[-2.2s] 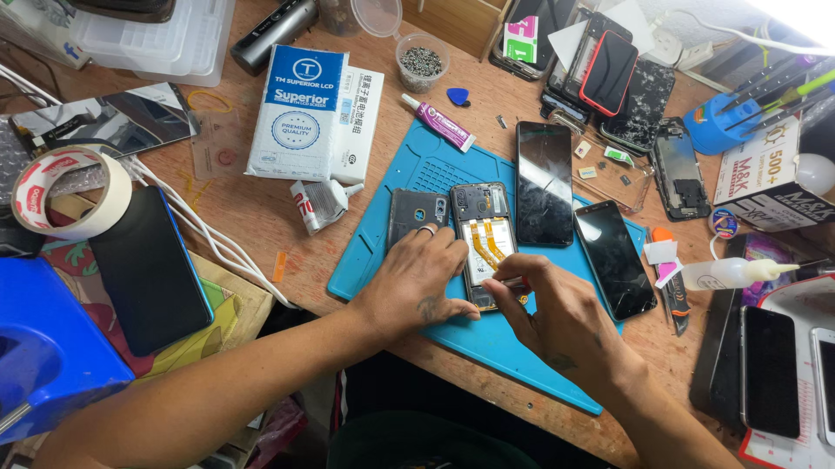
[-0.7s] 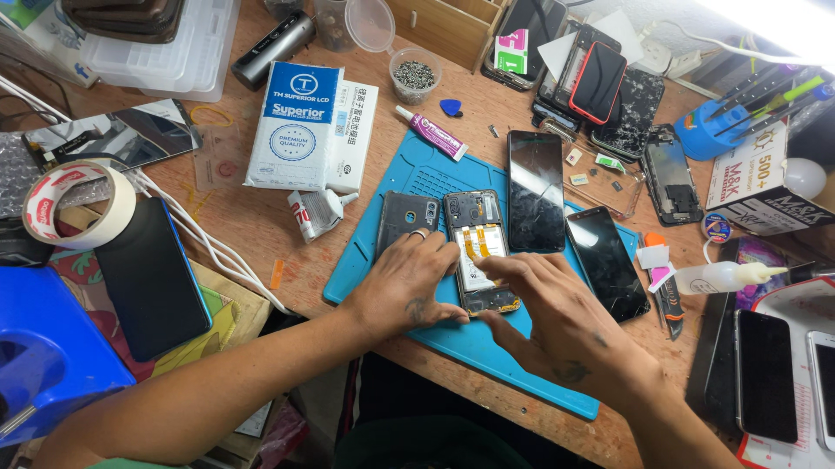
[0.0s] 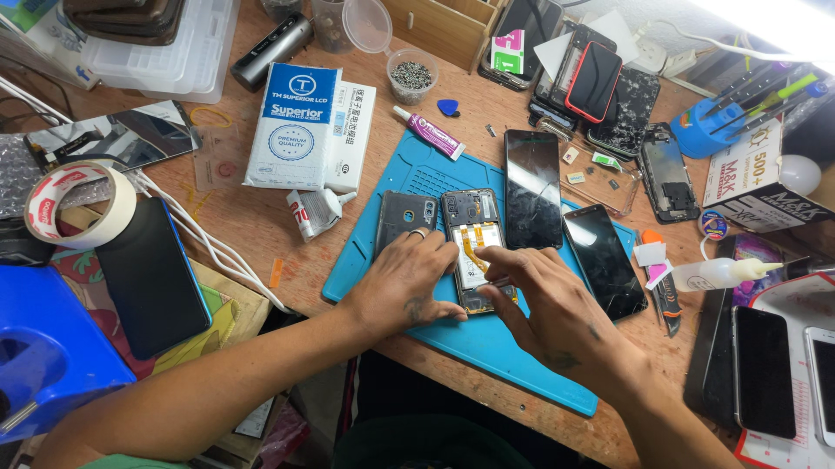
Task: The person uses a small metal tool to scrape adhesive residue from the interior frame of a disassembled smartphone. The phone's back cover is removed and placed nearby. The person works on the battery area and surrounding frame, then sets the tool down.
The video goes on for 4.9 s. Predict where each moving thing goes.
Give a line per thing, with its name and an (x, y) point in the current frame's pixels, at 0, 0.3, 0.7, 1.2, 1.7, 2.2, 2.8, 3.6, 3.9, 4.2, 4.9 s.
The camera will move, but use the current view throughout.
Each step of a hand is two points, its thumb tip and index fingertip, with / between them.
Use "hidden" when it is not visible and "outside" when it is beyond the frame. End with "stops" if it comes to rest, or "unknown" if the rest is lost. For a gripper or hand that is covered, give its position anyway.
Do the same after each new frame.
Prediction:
small metal precision screwdriver: (504, 280) (511, 278) (519, 276) (521, 275) (520, 277) (520, 275) (523, 278) (520, 276) (521, 280) (504, 288) (511, 284)
left hand: (463, 324)/(446, 266) (461, 321)/(458, 281) (458, 290)/(460, 293) (463, 296)/(459, 284) (458, 293)/(461, 286) (463, 281)/(460, 271) (459, 298)/(456, 293) (461, 301)/(463, 287) (462, 290)/(463, 277) (456, 300)/(459, 283) (459, 301)/(460, 291)
right hand: (483, 296)/(484, 254) (500, 297)/(491, 249) (509, 295)/(502, 245) (507, 287)/(511, 246) (500, 291)/(514, 253) (500, 289)/(510, 255) (503, 295)/(511, 253) (500, 292)/(512, 257) (498, 293)/(515, 256) (486, 301)/(498, 266) (492, 297)/(505, 258)

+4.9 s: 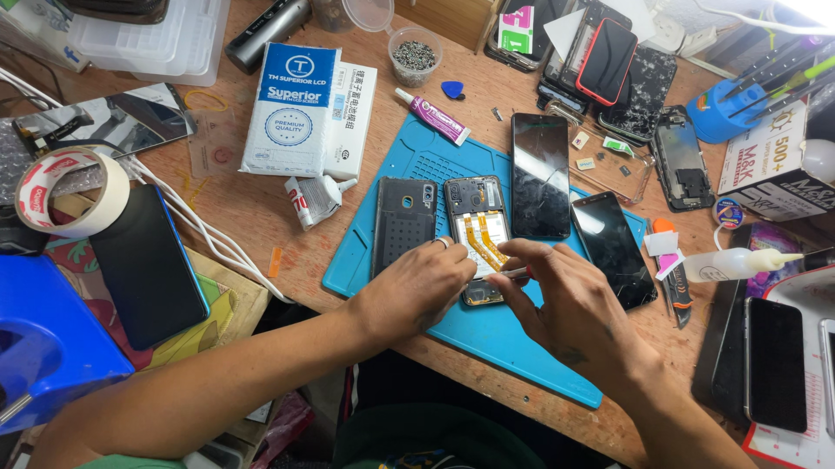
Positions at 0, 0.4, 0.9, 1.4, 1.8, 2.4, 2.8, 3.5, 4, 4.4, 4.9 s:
left hand: (460, 290)/(462, 280) (461, 289)/(461, 281) (464, 293)/(461, 279) (475, 277)/(473, 270) (429, 110)/(424, 112) (432, 31)/(421, 26) (466, 253)/(455, 242) (474, 316)/(457, 267) (477, 317)/(462, 256) (481, 321)/(456, 258) (478, 321)/(452, 259)
right hand: (495, 286)/(508, 246) (495, 283)/(510, 245) (497, 284)/(511, 246) (498, 281)/(507, 247) (500, 282)/(511, 247) (504, 279)/(518, 246) (504, 276)/(516, 240) (495, 271)/(511, 244) (500, 272)/(520, 250) (502, 281)/(512, 263) (503, 299)/(517, 239)

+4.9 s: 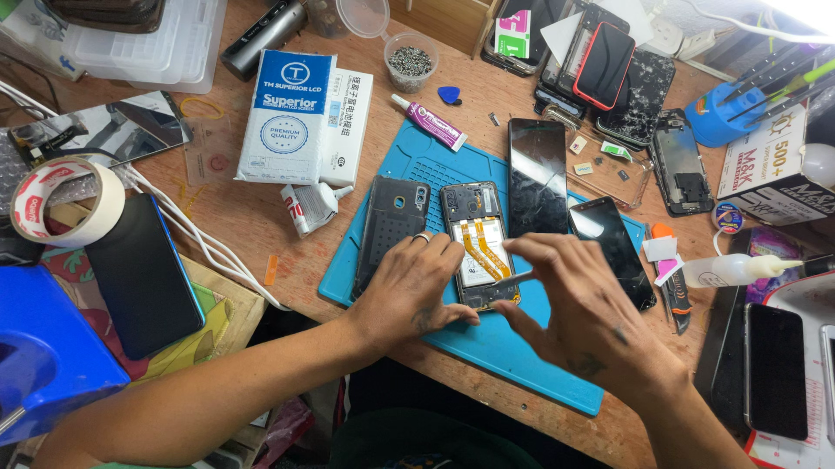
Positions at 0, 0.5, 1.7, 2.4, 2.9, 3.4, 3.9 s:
left hand: (478, 331)/(452, 267) (480, 329)/(452, 266) (480, 326)/(456, 267) (480, 328)/(455, 270) (482, 328)/(458, 266) (482, 329)/(460, 272) (492, 293)/(485, 283)
right hand: (504, 309)/(518, 250) (522, 306)/(509, 259) (509, 282)/(514, 264) (514, 301)/(510, 267) (508, 291)/(520, 241) (509, 295)/(512, 252) (517, 292)/(519, 256)

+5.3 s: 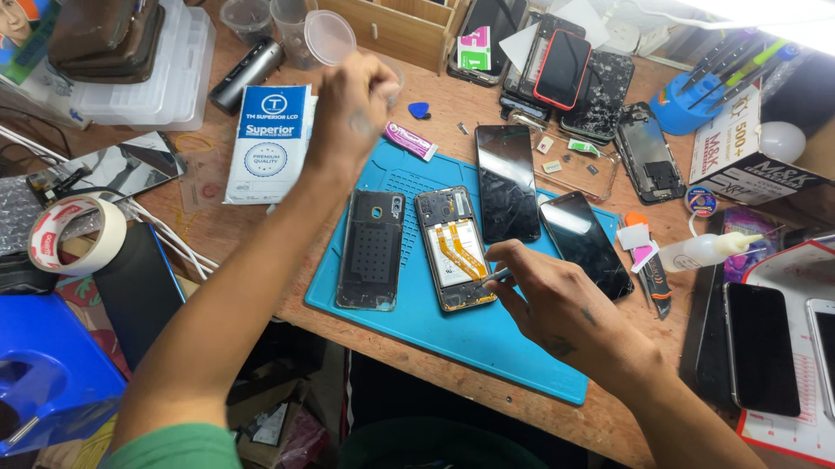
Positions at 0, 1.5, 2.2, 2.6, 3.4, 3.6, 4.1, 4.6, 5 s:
left hand: (393, 79)/(392, 81) (453, 317)/(445, 289) (454, 317)/(445, 289) (457, 307)/(447, 292) (472, 287)/(472, 280) (472, 286)/(471, 278) (462, 292)/(469, 279) stops

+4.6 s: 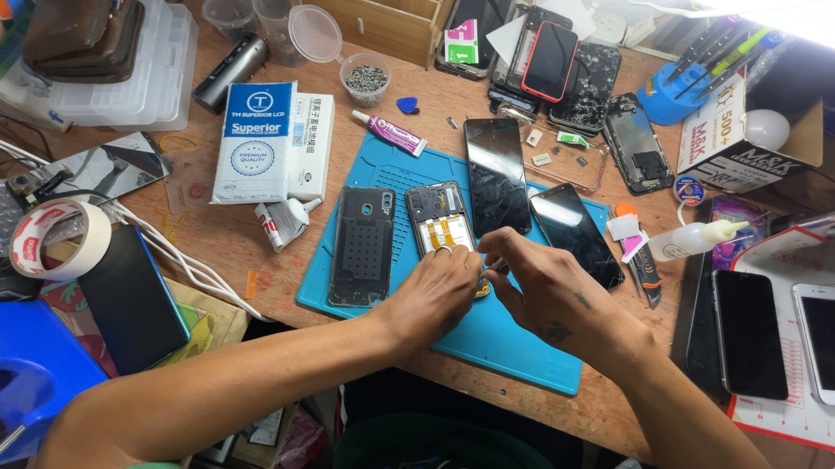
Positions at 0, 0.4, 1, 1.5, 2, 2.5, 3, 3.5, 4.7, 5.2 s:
left hand: (463, 288)/(467, 273) (460, 291)/(466, 275) (455, 292)/(465, 275) (456, 293)/(465, 279) (456, 293)/(456, 284) (458, 294)/(465, 279) (456, 294)/(463, 281) (460, 305)/(457, 283) (460, 306)/(455, 286) (455, 297)/(459, 287)

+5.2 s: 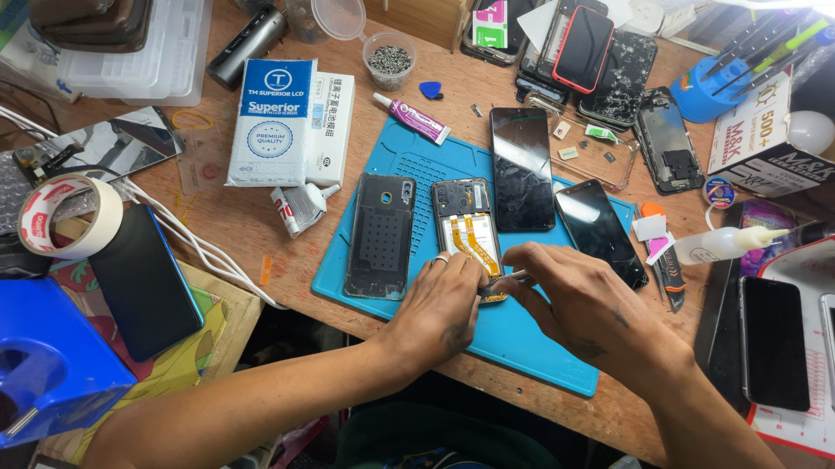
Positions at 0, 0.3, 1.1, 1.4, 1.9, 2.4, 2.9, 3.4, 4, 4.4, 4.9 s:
small metal precision screwdriver: (514, 278) (506, 281) (507, 288) (505, 288) (610, 257) (609, 267) (618, 270) (611, 274) (476, 296) (464, 298) (469, 298)
left hand: (474, 294)/(479, 284) (468, 297)/(475, 285) (472, 303)/(475, 281) (477, 295)/(479, 285) (505, 285)/(503, 279) (517, 267)/(505, 268) (470, 155)/(462, 171) (395, 60)/(405, 50) (442, 324)/(444, 291) (440, 318)/(440, 289) (439, 310)/(443, 288)
right hand: (507, 296)/(513, 265) (507, 314)/(506, 270) (501, 310)/(516, 285) (508, 312)/(507, 275) (597, 273)/(610, 245) (600, 286)/(612, 255) (606, 288)/(620, 259) (603, 290)/(615, 263) (471, 313)/(475, 289) (464, 314)/(468, 291) (462, 315)/(467, 296)

